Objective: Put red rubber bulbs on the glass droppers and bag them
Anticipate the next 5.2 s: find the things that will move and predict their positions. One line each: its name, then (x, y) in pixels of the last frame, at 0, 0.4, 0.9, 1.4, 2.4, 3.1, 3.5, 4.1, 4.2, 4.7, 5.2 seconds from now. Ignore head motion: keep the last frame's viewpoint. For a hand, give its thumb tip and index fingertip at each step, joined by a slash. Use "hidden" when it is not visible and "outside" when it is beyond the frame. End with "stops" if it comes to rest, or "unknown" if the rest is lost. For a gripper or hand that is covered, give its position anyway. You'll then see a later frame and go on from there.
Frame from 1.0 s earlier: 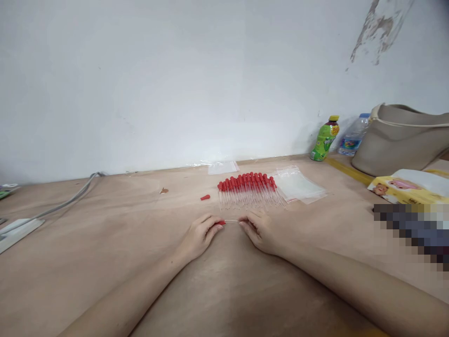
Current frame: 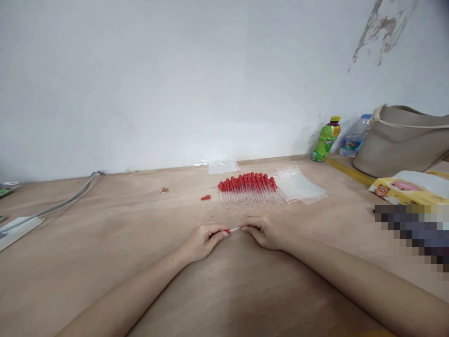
red rubber bulb: (224, 231) (220, 225) (221, 227) (221, 231) (215, 191) (219, 187) stops
clear glass dropper tube: (236, 228) (236, 222) (237, 225) (237, 228) (220, 211) (220, 200) (220, 200) (220, 200) (220, 200) hidden hidden
red rubber bulb: (206, 198) (206, 198) (206, 198) (206, 198) (206, 198) (206, 197) (206, 197) (231, 227) (230, 228) (229, 228) (233, 224)
left hand: (227, 232)/(232, 235) (226, 229)/(228, 223) (226, 230)/(228, 227) (227, 234)/(229, 232) (221, 196)/(216, 191) (218, 183)/(215, 182) (208, 198)/(205, 199) (230, 226)/(231, 225) (225, 215)/(225, 215) (219, 195)/(214, 200) (216, 197)/(212, 199)
right hand: (246, 228)/(240, 231) (247, 225)/(242, 225) (246, 226)/(243, 228) (243, 229)/(240, 233) (240, 223)/(237, 223) (251, 216)/(250, 218) (252, 216)/(250, 218) (236, 230)/(232, 225) (236, 227)/(232, 224) (234, 231)/(228, 229) (237, 227)/(234, 226)

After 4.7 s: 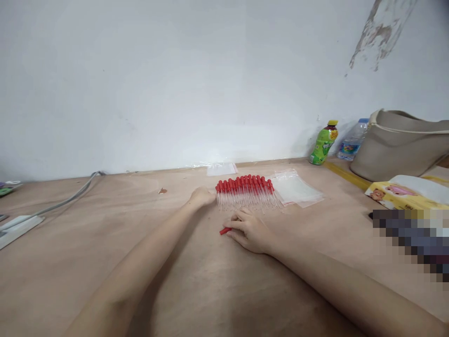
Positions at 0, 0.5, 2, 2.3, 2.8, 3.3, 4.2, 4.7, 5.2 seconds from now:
red rubber bulb: (225, 230) (229, 226) (238, 224) (237, 226) (238, 227) (242, 224) (241, 221) (241, 225) (239, 227)
left hand: (216, 197)/(212, 202) (213, 199)/(210, 201) (219, 229)/(224, 232) (218, 230)/(225, 234) (218, 230)/(228, 228) (219, 229)/(224, 227) (222, 229)/(226, 228) (221, 230)/(223, 235) (221, 228)/(217, 241)
right hand: (230, 233)/(224, 230) (233, 229)/(230, 228) (238, 227)/(233, 226) (238, 230)/(234, 230) (239, 230)/(235, 228) (240, 228)/(237, 227) (240, 226)/(235, 225) stops

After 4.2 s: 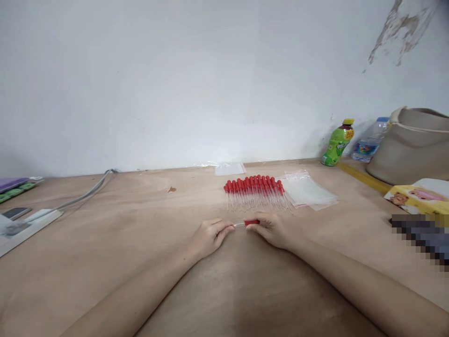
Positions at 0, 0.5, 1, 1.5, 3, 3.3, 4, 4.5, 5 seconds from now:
clear zip bag: hidden hidden hidden (308, 189) (306, 186) (298, 171) (234, 225) (223, 227) (219, 228)
left hand: (231, 229)/(235, 228) (230, 229)/(232, 235) (230, 228)/(226, 241) (231, 229)/(235, 225) (227, 226)/(229, 217) (227, 225)/(228, 213) (226, 220)/(224, 212) (226, 224)/(220, 202) (214, 220)/(207, 221)
right hand: (250, 226)/(244, 225) (251, 230)/(244, 227) (251, 229)/(243, 226) (253, 220)/(251, 211) (297, 192)/(299, 194) (289, 178)/(290, 179) (235, 237)/(243, 248) (247, 247)/(243, 227) (245, 263)/(231, 239)

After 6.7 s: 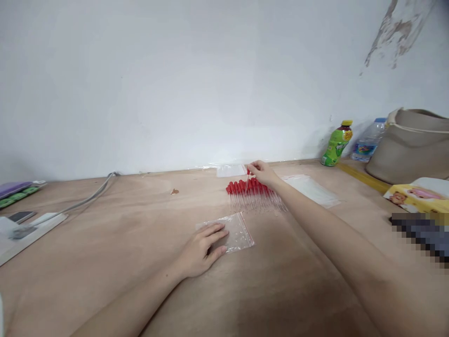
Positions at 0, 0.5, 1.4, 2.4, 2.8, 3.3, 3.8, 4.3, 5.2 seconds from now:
clear zip bag: (226, 234) (226, 234) (242, 235) stops
glass dropper with red bulb: (248, 183) (270, 211) (252, 234) (244, 241) (245, 246) stops
glass dropper with red bulb: hidden hidden hidden hidden hidden hidden (258, 188) (264, 183) (285, 217)
left hand: (224, 248)/(231, 232) (231, 248)/(238, 230) (240, 249)/(246, 227) (229, 253)/(233, 244) (229, 252)/(229, 250) (230, 252)/(232, 244) (230, 253)/(238, 236) (230, 253)/(237, 232) (231, 251)/(237, 229)
right hand: (250, 166)/(248, 170) (281, 196)/(281, 198) (265, 235)/(264, 236) (265, 236)/(259, 237) (262, 235)/(261, 226) (266, 208)/(265, 209) (256, 177)/(254, 179) (270, 169)/(268, 169) (300, 205)/(300, 205)

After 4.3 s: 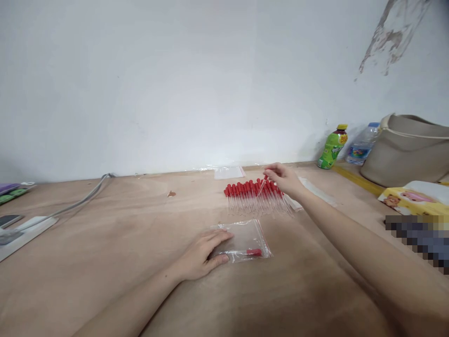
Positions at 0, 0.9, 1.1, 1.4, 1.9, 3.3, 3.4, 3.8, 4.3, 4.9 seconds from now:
glass dropper with red bulb: (262, 186) (284, 221) (273, 224) (256, 236) (245, 239) (241, 244) stops
glass dropper with red bulb: hidden hidden hidden hidden hidden (261, 190) (262, 187) (284, 209) (259, 230) (238, 238)
right hand: (267, 172)/(266, 172) (298, 208)/(298, 209) (287, 216)/(286, 214) (271, 237)/(268, 235) (260, 231)/(260, 224) (256, 179)/(256, 181) (256, 176)/(256, 177) (291, 189)/(290, 192) (274, 228)/(274, 225) (257, 231)/(252, 234)

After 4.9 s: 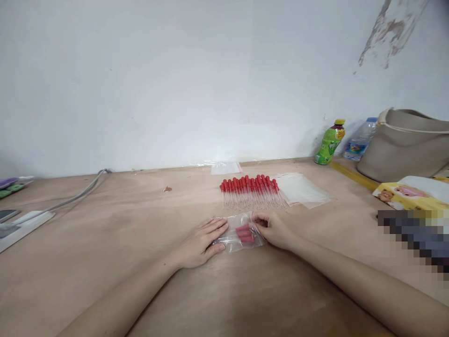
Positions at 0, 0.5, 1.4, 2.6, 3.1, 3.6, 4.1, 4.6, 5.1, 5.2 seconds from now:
glass dropper with red bulb: hidden (267, 190) (273, 201) (233, 228) stops
glass dropper with red bulb: hidden hidden hidden hidden hidden (248, 187) (269, 181) (268, 209) (250, 223) (247, 224)
right hand: (250, 225)/(246, 228) (263, 179)/(262, 178) (280, 179)/(282, 184) (250, 219)/(254, 223) (256, 191)/(255, 192) (244, 178)/(245, 178) (270, 171)/(273, 169) (279, 198)/(282, 198) (262, 219)/(264, 218) (259, 221)/(261, 221)

